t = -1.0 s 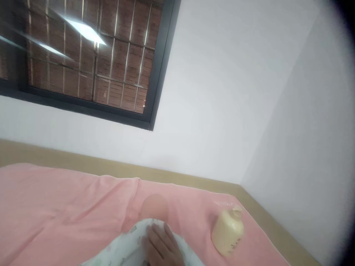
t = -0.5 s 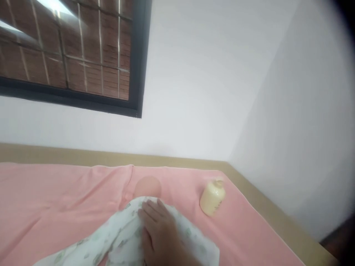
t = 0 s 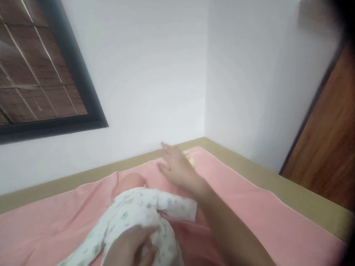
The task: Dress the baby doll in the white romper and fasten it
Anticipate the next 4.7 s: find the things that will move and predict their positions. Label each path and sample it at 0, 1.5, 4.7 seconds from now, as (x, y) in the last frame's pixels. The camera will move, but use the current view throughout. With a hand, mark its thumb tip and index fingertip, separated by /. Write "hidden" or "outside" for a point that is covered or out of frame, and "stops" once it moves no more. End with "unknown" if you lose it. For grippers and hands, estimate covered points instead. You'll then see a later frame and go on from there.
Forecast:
white patterned romper on baby doll: (141, 225) (134, 245) (118, 237)
left hand: (153, 243)/(158, 228) (160, 167)/(174, 169) outside/(128, 264)
right hand: (160, 163)/(156, 152) (176, 154)/(175, 157) (125, 232)/(117, 212)

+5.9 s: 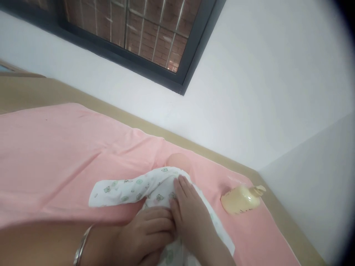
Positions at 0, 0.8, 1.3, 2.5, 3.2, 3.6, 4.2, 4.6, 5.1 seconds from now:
white patterned romper on baby doll: (168, 211) (168, 214) (169, 215) (169, 201) (165, 201) (167, 214) (165, 215) (165, 213) (166, 216)
left hand: (164, 247)/(185, 244) (166, 247)/(185, 246) (169, 248)/(186, 245) (170, 181)/(161, 163) (172, 167)/(166, 175) (178, 179)/(167, 180) (175, 176)/(165, 183) (175, 177)/(168, 184) (175, 181)/(166, 185)
right hand: (174, 201)/(174, 180) (175, 193)/(171, 177) (175, 195)/(176, 177) (187, 177)/(184, 188) (185, 188)/(181, 188) (191, 183)/(184, 191) (187, 188)/(182, 192) (187, 192)/(184, 200) (188, 184)/(185, 193)

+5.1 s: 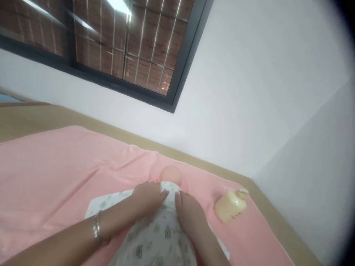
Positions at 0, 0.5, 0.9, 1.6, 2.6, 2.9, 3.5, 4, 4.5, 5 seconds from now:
white patterned romper on baby doll: (160, 225) (160, 227) (158, 225) (160, 228) (159, 227) (160, 224) (161, 229) (160, 231) stops
left hand: (167, 190)/(160, 196) (168, 195)/(160, 194) (169, 189)/(163, 195) (171, 198)/(163, 193) (169, 193)/(163, 191) (168, 189)/(163, 194) stops
right hand: (180, 193)/(177, 202) (180, 193)/(179, 202) (179, 200)/(177, 205) (180, 196)/(177, 196) (179, 200)/(178, 204) (179, 196)/(177, 200) (180, 190)/(181, 201) stops

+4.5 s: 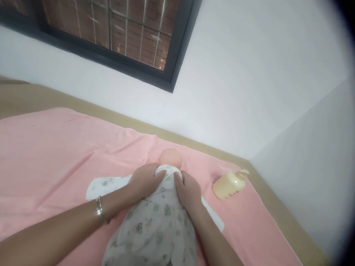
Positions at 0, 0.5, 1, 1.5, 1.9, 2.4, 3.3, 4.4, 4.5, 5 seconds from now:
left hand: (164, 170)/(158, 177) (164, 170)/(158, 177) (164, 170)/(159, 176) (164, 170)/(158, 176) (164, 170)/(158, 177) (163, 169)/(157, 176) (164, 179)/(160, 180) (164, 175)/(159, 179) (164, 175)/(160, 179) (167, 178)/(162, 178)
right hand: (178, 173)/(180, 183) (177, 174)/(179, 183) (178, 173)/(179, 182) (177, 173)/(179, 182) (177, 174)/(179, 182) (175, 184)/(175, 182) (180, 185)/(178, 188) (171, 183)/(173, 186) (169, 186)/(173, 188) (177, 174)/(177, 182)

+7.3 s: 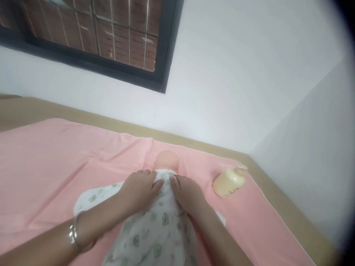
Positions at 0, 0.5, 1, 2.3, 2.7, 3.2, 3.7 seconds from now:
right hand: (175, 176)/(175, 186) (170, 182)/(172, 190) (168, 189)/(171, 180) (173, 176)/(175, 185) stops

